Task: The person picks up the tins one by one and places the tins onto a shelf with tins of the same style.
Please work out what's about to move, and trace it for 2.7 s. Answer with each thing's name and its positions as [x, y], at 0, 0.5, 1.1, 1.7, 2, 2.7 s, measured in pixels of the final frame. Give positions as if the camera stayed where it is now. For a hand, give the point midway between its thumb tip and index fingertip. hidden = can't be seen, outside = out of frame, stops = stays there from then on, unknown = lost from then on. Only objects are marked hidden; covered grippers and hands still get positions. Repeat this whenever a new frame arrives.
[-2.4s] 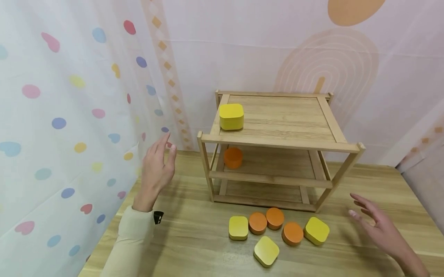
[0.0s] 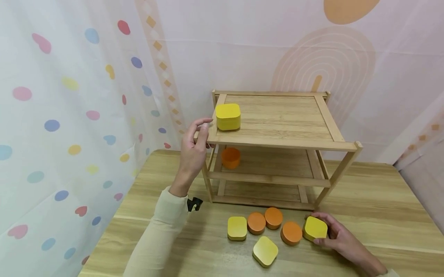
yellow square tin: [315, 229] [314, 228] [314, 228] [314, 225] [317, 222] [317, 206]
right hand: [301, 226] [301, 225] [301, 224] [303, 220] [306, 217] [306, 203]

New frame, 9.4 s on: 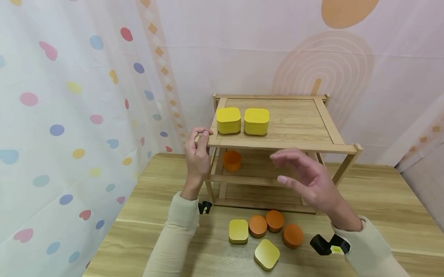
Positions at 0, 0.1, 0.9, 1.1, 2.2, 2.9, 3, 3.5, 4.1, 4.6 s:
yellow square tin: [266, 255] [266, 255] [266, 255] [266, 255] [266, 255] [266, 253] [266, 253] [266, 250] [265, 245] [266, 236]
right hand: [267, 170] [266, 184] [260, 239] [257, 242] [254, 254] [254, 250] [253, 250] [253, 246] [252, 241] [253, 233]

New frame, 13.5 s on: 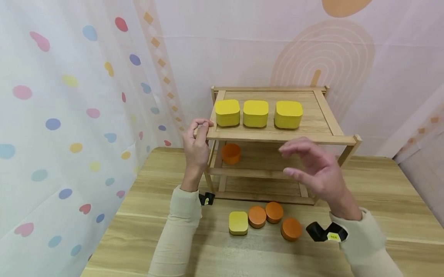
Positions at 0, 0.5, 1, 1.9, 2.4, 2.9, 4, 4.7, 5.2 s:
right hand: [274, 161] [254, 193] [237, 204] [230, 211] [228, 216] [227, 222] [225, 222] [226, 218] [225, 213]

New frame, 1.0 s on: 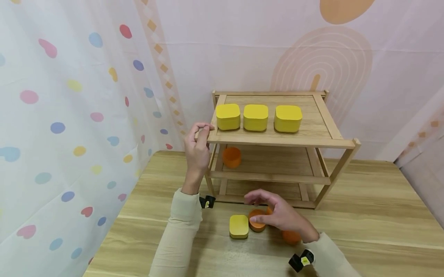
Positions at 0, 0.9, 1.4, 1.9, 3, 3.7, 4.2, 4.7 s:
yellow square tin: [239, 226] [239, 226] [239, 226] [239, 226] [239, 227] [239, 224] [239, 219] [242, 216]
right hand: [238, 207] [231, 214] [228, 219] [227, 225] [226, 224] [226, 221] [226, 216] [227, 214]

